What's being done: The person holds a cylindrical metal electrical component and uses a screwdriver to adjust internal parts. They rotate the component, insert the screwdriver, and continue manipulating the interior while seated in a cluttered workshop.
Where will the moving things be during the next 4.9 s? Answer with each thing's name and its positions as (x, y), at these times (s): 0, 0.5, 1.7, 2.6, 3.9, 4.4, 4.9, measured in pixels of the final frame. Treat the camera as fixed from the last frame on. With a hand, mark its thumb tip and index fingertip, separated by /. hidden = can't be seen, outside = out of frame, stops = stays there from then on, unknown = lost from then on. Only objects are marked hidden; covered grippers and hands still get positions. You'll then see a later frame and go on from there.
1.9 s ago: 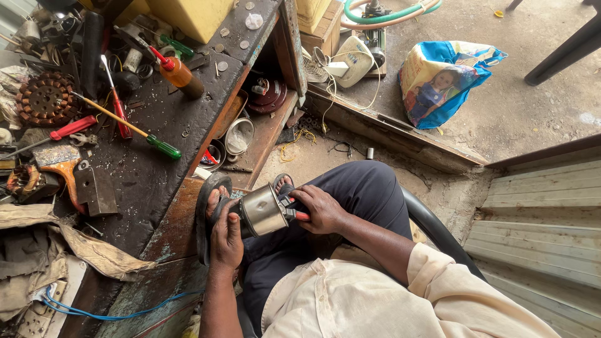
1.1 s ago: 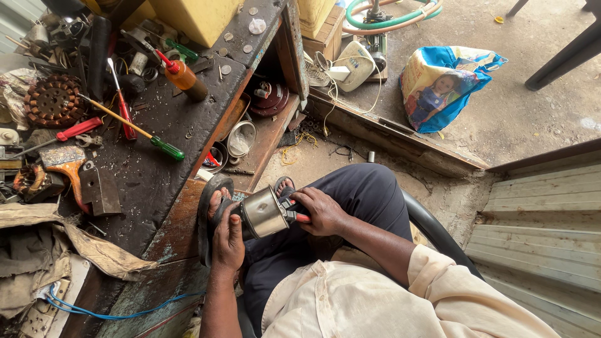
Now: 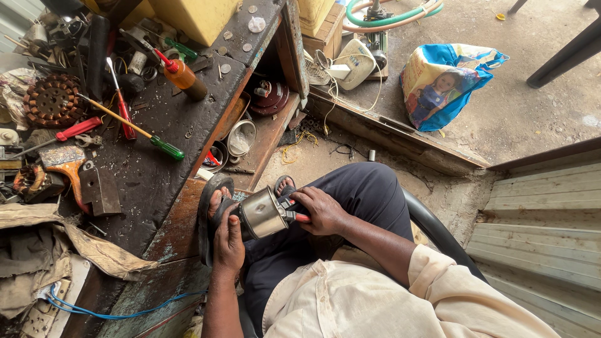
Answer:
steel mixer jar with black base: (260, 214) (260, 214) (260, 214) (260, 214) (268, 200) (282, 184) (277, 189)
red-handled pliers: (294, 213) (294, 213) (293, 213) (294, 213) (304, 209) (311, 203) (308, 207)
left hand: (232, 218)/(239, 204) (232, 218)/(239, 204) (230, 218)/(239, 203) (230, 218)/(239, 204) (243, 216)/(238, 188) (269, 213)/(249, 170) (260, 210)/(243, 171)
right hand: (303, 224)/(291, 195) (303, 224)/(291, 195) (304, 224)/(292, 194) (303, 225)/(291, 193) (305, 219)/(295, 190) stops

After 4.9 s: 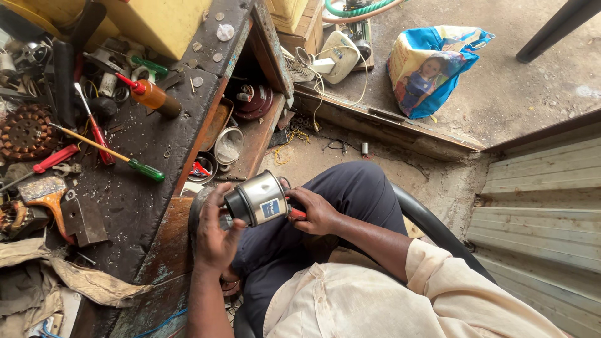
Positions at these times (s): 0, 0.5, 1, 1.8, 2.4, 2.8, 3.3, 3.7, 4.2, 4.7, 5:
left hand: (241, 222)/(222, 183) (245, 219)/(224, 188) (250, 226)/(221, 189) (251, 230)/(223, 192) (248, 228)/(221, 190) (229, 214)/(220, 188) (239, 221)/(213, 189) (248, 226)/(216, 191) (226, 217)/(220, 194) (241, 227)/(216, 198) (228, 216)/(222, 195)

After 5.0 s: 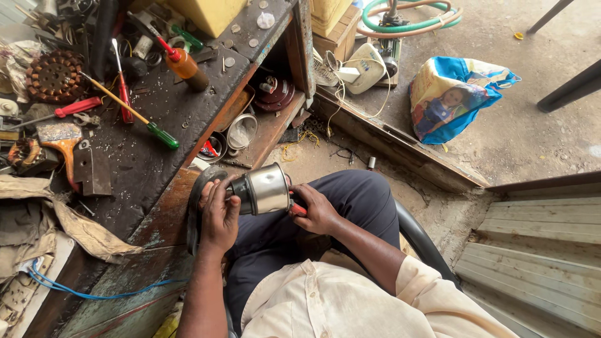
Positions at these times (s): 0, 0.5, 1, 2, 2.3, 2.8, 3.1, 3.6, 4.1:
steel mixer jar with black base: (262, 191) (261, 192) (262, 192) (268, 188) (264, 190) (261, 193) (250, 197) (254, 201) (279, 179)
left hand: (239, 198)/(235, 176) (250, 205)/(234, 174) (250, 203)/(235, 175) (246, 189)/(239, 183) (248, 213)/(234, 175) (241, 202)/(232, 182) (241, 219)/(226, 186) (249, 220)/(222, 189) (226, 195)/(216, 179)

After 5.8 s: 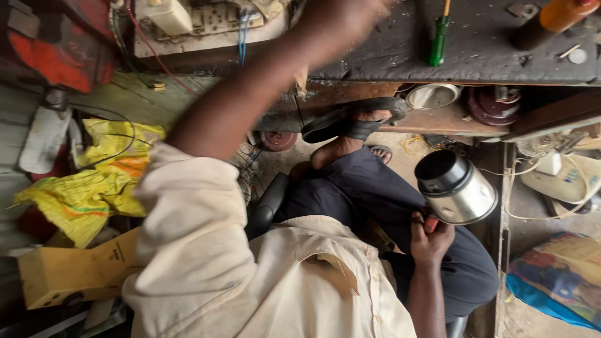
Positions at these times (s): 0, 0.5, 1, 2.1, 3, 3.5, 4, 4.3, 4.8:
steel mixer jar with black base: (456, 188) (459, 182) (452, 186) (398, 172) (395, 177) (382, 174) (397, 177) stops
red-handled pliers: (430, 223) (431, 219) (429, 220) (417, 208) (413, 209) (410, 206) stops
left hand: (400, 25)/(391, 32) outside/(183, 3) (290, 79)/(309, 82) (388, 138)/(396, 143) (374, 167)/(381, 147) (363, 153)/(367, 152) (379, 161)/(391, 149) (379, 158)/(390, 148) (378, 156)/(389, 148)

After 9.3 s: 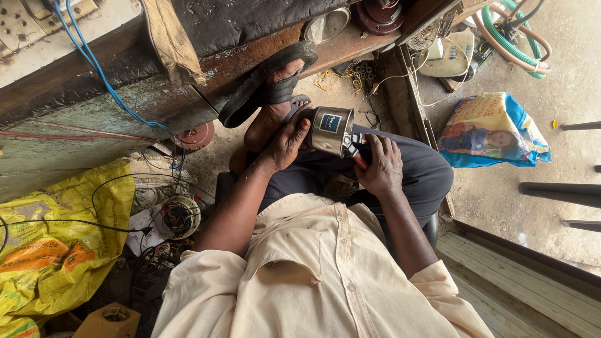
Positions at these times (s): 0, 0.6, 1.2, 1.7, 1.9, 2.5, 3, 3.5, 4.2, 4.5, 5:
steel mixer jar with black base: (330, 131) (329, 130) (329, 130) (329, 131) (329, 131) (328, 131) (329, 132) (329, 133) (354, 141) (363, 147) (391, 154)
red-handled pliers: (356, 152) (356, 151) (355, 152) (356, 152) (356, 153) (355, 153) (357, 155) (355, 156) (363, 163) (364, 163) (370, 174)
right hand: (357, 166)/(370, 134) (357, 166)/(370, 134) (357, 165)/(369, 134) (357, 165)/(369, 134) (357, 166)/(369, 134) (356, 165)/(369, 134) (357, 167)/(369, 136) (356, 165)/(373, 141) (357, 173)/(382, 148) (357, 171)/(385, 144) (359, 175)/(385, 151)

